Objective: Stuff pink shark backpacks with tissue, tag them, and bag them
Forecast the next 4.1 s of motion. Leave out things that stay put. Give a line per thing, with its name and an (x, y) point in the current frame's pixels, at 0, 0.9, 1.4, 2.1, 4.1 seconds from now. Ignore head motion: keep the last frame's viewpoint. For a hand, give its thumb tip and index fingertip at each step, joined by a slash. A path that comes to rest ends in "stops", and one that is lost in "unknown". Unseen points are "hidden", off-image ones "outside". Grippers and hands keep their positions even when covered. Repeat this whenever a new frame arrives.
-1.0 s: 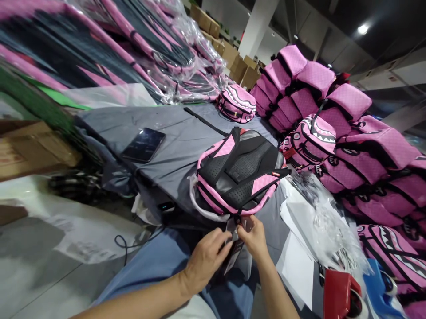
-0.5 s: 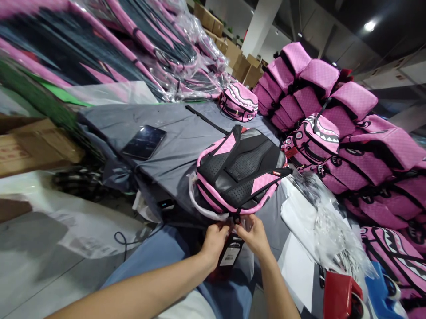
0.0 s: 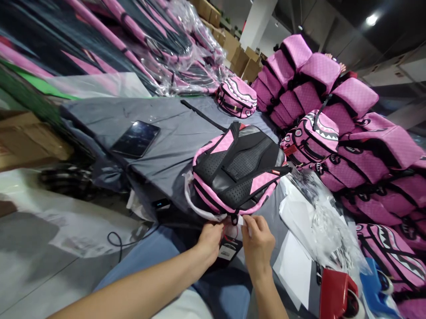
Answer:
hang tags with white tissue wrap: (229, 247) (224, 251) (221, 260) (221, 253) hidden
left hand: (231, 218)/(229, 217) (232, 220)/(228, 219) (232, 223)/(229, 225) (228, 229)/(225, 223) unknown
right hand: (247, 221)/(242, 217) (235, 228)/(235, 221) (236, 222)/(230, 228) (233, 225)/(229, 227) outside

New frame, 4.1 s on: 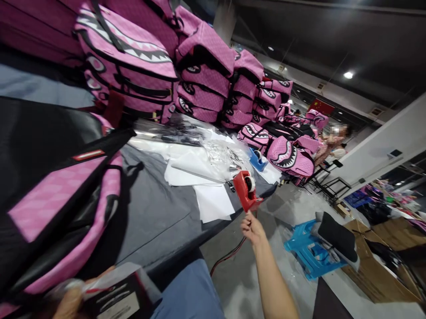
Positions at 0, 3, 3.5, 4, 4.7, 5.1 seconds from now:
pink and black shark backpack: (50, 199) (100, 226) (95, 220) (98, 218) (84, 247) (100, 233)
right hand: (245, 206)/(248, 218) (115, 220)/(115, 217) unknown

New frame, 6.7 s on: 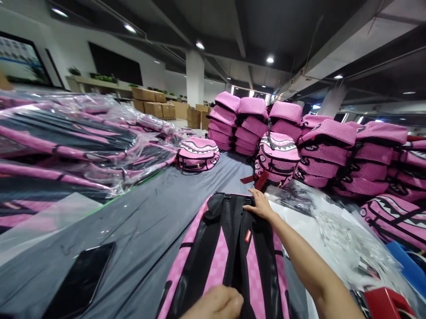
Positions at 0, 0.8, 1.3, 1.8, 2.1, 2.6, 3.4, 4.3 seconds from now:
pink and black shark backpack: (230, 266) (232, 257) (227, 301) (229, 269) (229, 269) (227, 263) stops
left hand: (246, 281)/(234, 303) (225, 197)/(225, 197) (223, 232)/(225, 231) (244, 227)/(240, 209) (244, 231)/(240, 212) (243, 233)/(244, 217) (244, 232)/(241, 218) (243, 232)/(242, 220)
right hand: (242, 206)/(246, 195) (244, 211)/(245, 202) (251, 238)/(246, 227) (241, 216)/(241, 208) (252, 210)/(248, 200) (253, 213)/(250, 208) (217, 207)/(213, 201) (221, 205)/(220, 207)

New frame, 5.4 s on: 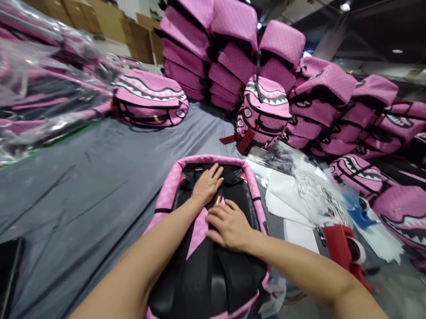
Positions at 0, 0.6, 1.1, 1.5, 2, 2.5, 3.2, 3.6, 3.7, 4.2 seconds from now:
pink and black shark backpack: (210, 235) (209, 218) (210, 222) (206, 240) (206, 222) (210, 220) (210, 220) (210, 220) (210, 220) (213, 238)
clear plastic bag: hidden hidden hidden hidden hidden (259, 173) (271, 166) (231, 191) (224, 202) (244, 208)
left hand: (221, 175)/(222, 167) (226, 254)/(222, 260) (215, 233)/(227, 219) (215, 267)/(222, 240) (224, 206)/(225, 189) (219, 206)/(226, 189) (221, 204)/(226, 189) (225, 220)/(229, 211) (220, 230)/(223, 225) (208, 229)/(209, 210)
right hand: (208, 223)/(207, 211) (224, 200)/(216, 194) (201, 297)/(202, 290) (204, 249)/(199, 240) (238, 180)/(236, 178) (262, 168)/(263, 170) (266, 155)/(269, 161) (235, 205)/(236, 212) (228, 222)/(230, 228) (241, 207)/(246, 216)

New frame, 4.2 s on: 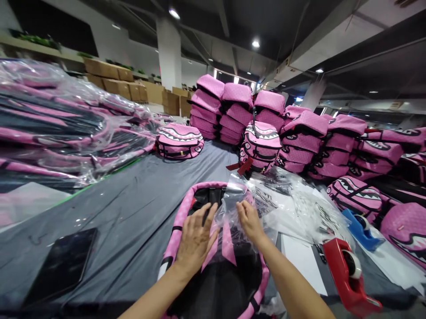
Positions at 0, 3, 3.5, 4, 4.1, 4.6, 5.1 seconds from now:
pink and black shark backpack: (216, 250) (223, 201) stops
hang tags with white tissue wrap: (257, 272) (257, 272) (257, 272) (257, 272) (252, 281) (254, 278) (257, 281)
clear plastic bag: (238, 208) hidden hidden (214, 223) stops

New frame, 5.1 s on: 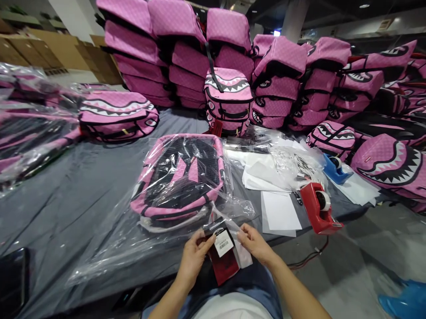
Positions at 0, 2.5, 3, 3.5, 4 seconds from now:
clear plastic bag: (173, 204) (189, 192) (183, 205) (185, 204) (188, 211)
left hand: (218, 233)/(208, 240) (240, 171)/(238, 164) (198, 234)/(214, 223) (145, 272)/(148, 262) (92, 295)/outside
right hand: (237, 231)/(240, 236) (249, 201)/(241, 195) (243, 231)/(245, 239) (256, 218)/(263, 211) (265, 229)/(274, 231)

